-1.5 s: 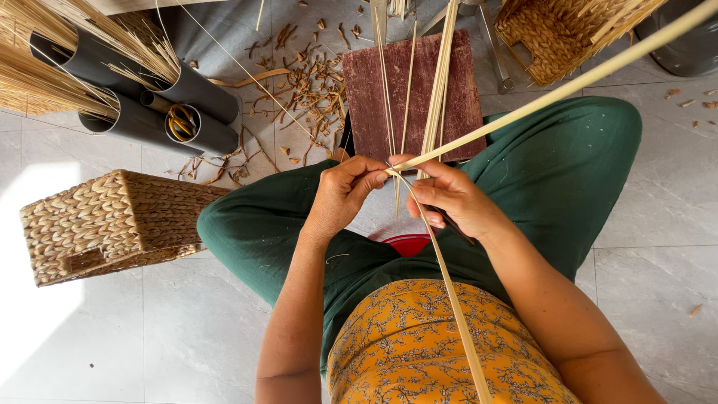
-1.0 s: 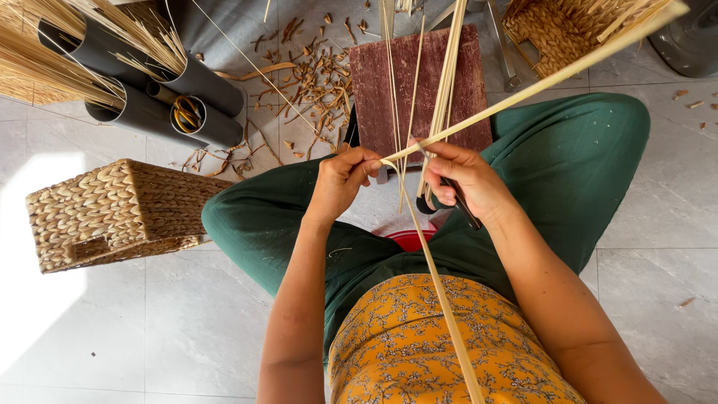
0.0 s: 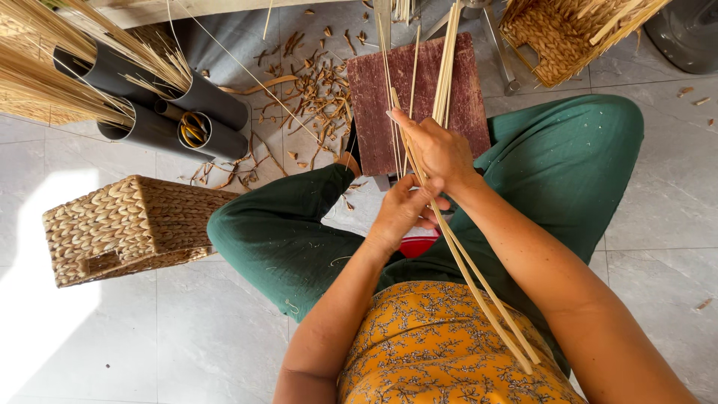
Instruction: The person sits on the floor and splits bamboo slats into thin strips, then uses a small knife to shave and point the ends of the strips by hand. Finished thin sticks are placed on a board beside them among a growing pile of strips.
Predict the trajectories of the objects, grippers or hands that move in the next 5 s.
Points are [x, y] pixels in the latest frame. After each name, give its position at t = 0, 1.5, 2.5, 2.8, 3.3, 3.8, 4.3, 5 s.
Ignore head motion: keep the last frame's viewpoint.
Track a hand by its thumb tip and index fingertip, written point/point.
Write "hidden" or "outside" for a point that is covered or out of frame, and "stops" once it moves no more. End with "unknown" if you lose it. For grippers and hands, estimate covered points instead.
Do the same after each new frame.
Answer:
small knife with black handle: hidden [436, 113] [470, 99] [473, 97] [452, 117] [447, 153] [515, 153] [473, 222]
flat bamboo slat: [454, 241] [375, 132] [383, 129] stops
flat bamboo slat: [451, 249] [369, 128] stops
thin bamboo strip: [412, 101] [412, 101] [422, 109] [422, 103] [423, 92] [311, 101] [338, 132] [253, 242]
left hand: [435, 183]/[433, 188] [377, 117]/[374, 113] [411, 140]/[404, 145] [414, 127]/[411, 121] [411, 141]/[411, 138] [308, 127]/[306, 130] [238, 139]/[232, 136] [357, 213]/[356, 202]
right hand: [409, 139]/[395, 111] [423, 116]/[420, 112] [449, 93]/[443, 84] [456, 92]/[447, 85] [428, 103]/[423, 109] [442, 139]/[442, 145] [490, 140]/[486, 145] [473, 208]/[449, 162]

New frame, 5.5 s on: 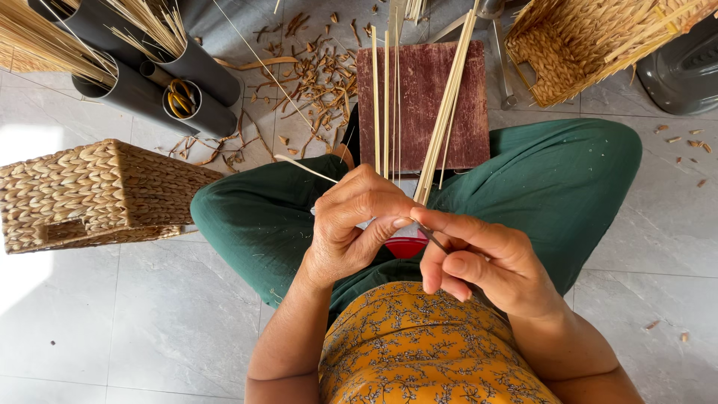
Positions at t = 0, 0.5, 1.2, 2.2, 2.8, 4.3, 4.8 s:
small knife with black handle: [442, 247] [452, 264] [445, 263] [441, 275] [437, 270] [432, 266] [433, 256]
thin bamboo strip: [339, 183] [373, 198] [334, 177] [328, 183] [361, 201] [363, 212] [377, 215]
left hand: [413, 216]/[413, 209] [411, 213]/[410, 201] [400, 217]/[403, 208] [400, 235]/[395, 218] [406, 225]/[400, 212] [404, 232]/[401, 219] [403, 221]/[401, 208]
right hand: [453, 259]/[424, 213] [461, 250]/[428, 206] [454, 253]/[427, 218] [446, 261]/[412, 229] [443, 259]/[413, 216] [436, 251]/[416, 222] [438, 239]/[417, 205]

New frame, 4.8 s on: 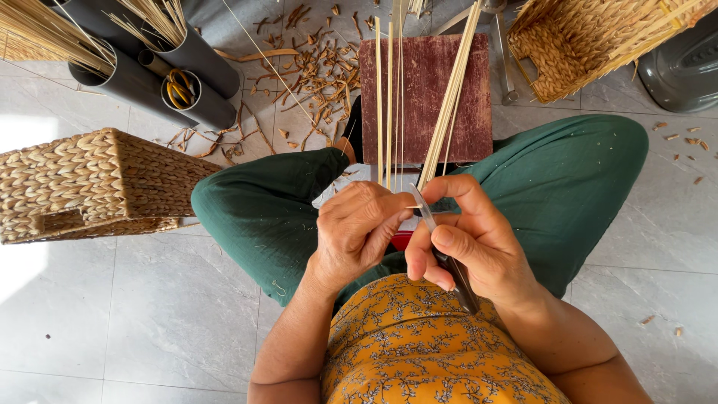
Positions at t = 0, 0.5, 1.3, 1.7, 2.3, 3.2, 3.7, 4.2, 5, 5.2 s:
small knife with black handle: [441, 245] [442, 240] [415, 230] [415, 221] [519, 140] [487, 139] [554, 122] [424, 166] [437, 124] [433, 120]
thin bamboo strip: [387, 202] [398, 202] [399, 165] [446, 102] [496, 141] [426, 191] [367, 208] [390, 169] [358, 128] [350, 126]
thin bamboo strip: hidden hidden hidden hidden hidden hidden hidden [419, 128] [435, 96] [429, 97]
left hand: [411, 210]/[409, 197] [407, 213]/[405, 196] [371, 238]/[356, 223] [380, 237]/[387, 255] [359, 282]/[355, 298] [375, 240]/[391, 260] [345, 245]/[360, 258] [395, 169]/[402, 168] [361, 152]/[364, 147] [356, 151]/[359, 148]
right hand: [447, 228]/[425, 194] [446, 218]/[422, 188] [412, 243]/[410, 223] [396, 230]/[420, 192] [510, 132]/[518, 101] [479, 144]/[480, 117] [560, 91]/[555, 73] [403, 146]/[399, 155] [420, 123]/[422, 128] [419, 117]/[420, 118]

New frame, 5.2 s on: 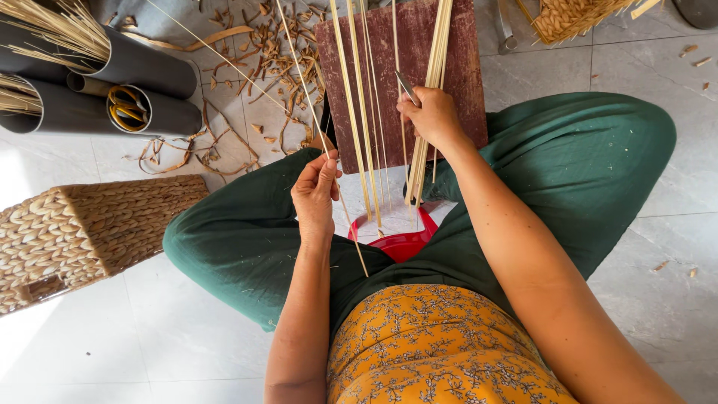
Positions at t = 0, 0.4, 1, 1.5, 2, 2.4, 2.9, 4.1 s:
small knife with black handle: [416, 102] [394, 196] [469, 172] [491, 195] [471, 200] [448, 202] [435, 209] [421, 200]
thin bamboo strip: [320, 132] [279, 128] [312, 125] [322, 152] [389, 124] [394, 144] [389, 150] [371, 149]
thin bamboo strip: [401, 107] [377, 89] stops
left hand: [331, 161]/[336, 154] [302, 143]/[305, 140] [345, 165]/[345, 159] [417, 175]/[429, 155] [400, 137]/[403, 89] [402, 159]/[396, 121] [401, 162]/[389, 132] [388, 157]/[369, 123]
right hand: [399, 101]/[401, 101] [372, 203]/[368, 205] [441, 167]/[437, 167] [472, 170]/[443, 165] [481, 186]/[443, 141] [470, 192]/[420, 106] [459, 199]/[413, 124] [439, 189]/[397, 130]

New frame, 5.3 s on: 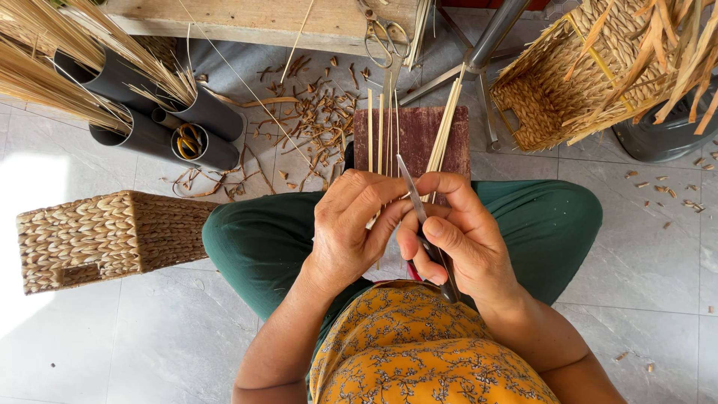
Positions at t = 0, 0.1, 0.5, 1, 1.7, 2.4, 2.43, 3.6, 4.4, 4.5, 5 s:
small knife with black handle: [426, 227] [422, 227] [425, 225] [411, 222] [445, 187] [473, 171] [471, 173] [477, 195] [447, 182] [436, 186] [414, 205]
thin bamboo strip: [404, 198] [403, 198] [409, 198] [402, 175] [491, 148] [515, 211] [509, 211] [410, 182] [412, 167] [411, 167] [418, 151]
thin bamboo strip: [398, 146] [398, 146] [398, 146] [398, 146] [398, 146] [398, 146] [398, 146] [398, 146] [434, 140] [430, 141] [424, 127]
left hand: [409, 202]/[404, 189] [407, 202]/[401, 190] [403, 204]/[398, 196] [376, 213]/[361, 199] [378, 264]/[366, 274] [385, 269]/[401, 236] [393, 262]/[409, 239] [393, 189]/[393, 182] [399, 185]/[385, 182] [397, 182]/[386, 176] [400, 184]/[398, 164]
right hand: [434, 219]/[416, 188] [433, 220]/[413, 189] [437, 219]/[417, 188] [405, 237]/[404, 207] [434, 195]/[440, 170] [462, 181]/[470, 155] [461, 181]/[469, 156] [477, 175]/[470, 168] [444, 184]/[439, 176] [427, 191]/[427, 182] [403, 207]/[409, 202]

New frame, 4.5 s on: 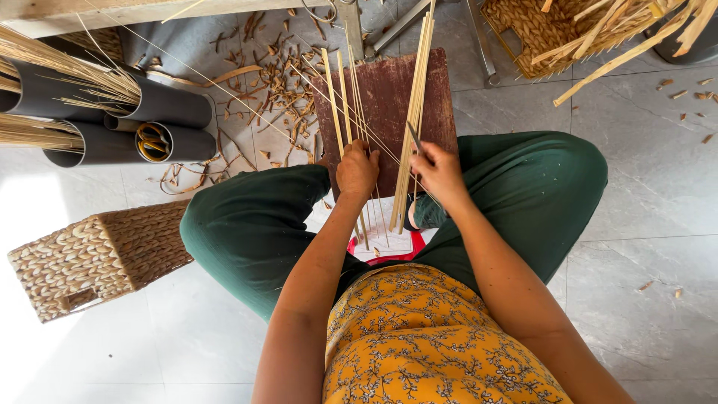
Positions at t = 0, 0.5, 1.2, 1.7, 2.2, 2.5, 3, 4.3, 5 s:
small knife with black handle: [420, 148] [401, 172] [404, 167] [396, 178] [399, 172] [403, 170] [405, 193] [363, 248] [367, 248]
flat bamboo slat: [350, 138] [350, 138] [350, 138] [350, 138] [355, 148] [352, 148] [382, 168] [315, 212] [328, 212]
thin bamboo strip: [371, 149] [376, 128] [376, 136] [378, 141] [365, 142] stops
thin bamboo strip: [368, 132] [371, 107] [380, 114] [373, 112] stops
left hand: [378, 149]/[365, 144] [381, 151]/[376, 128] [379, 156]/[370, 147] [379, 159]/[370, 152] [356, 150]/[349, 155] [352, 153]/[345, 148] [363, 223]/[362, 207] [333, 213]/[321, 189] [334, 217]/[329, 196]
right hand: [410, 156]/[410, 145] [388, 176]/[395, 169] [394, 170]/[394, 159] [387, 179]/[388, 166] [384, 175]/[382, 166] [390, 172]/[384, 167] [379, 194]/[368, 196] [364, 230]/[335, 182] [371, 228]/[347, 190]

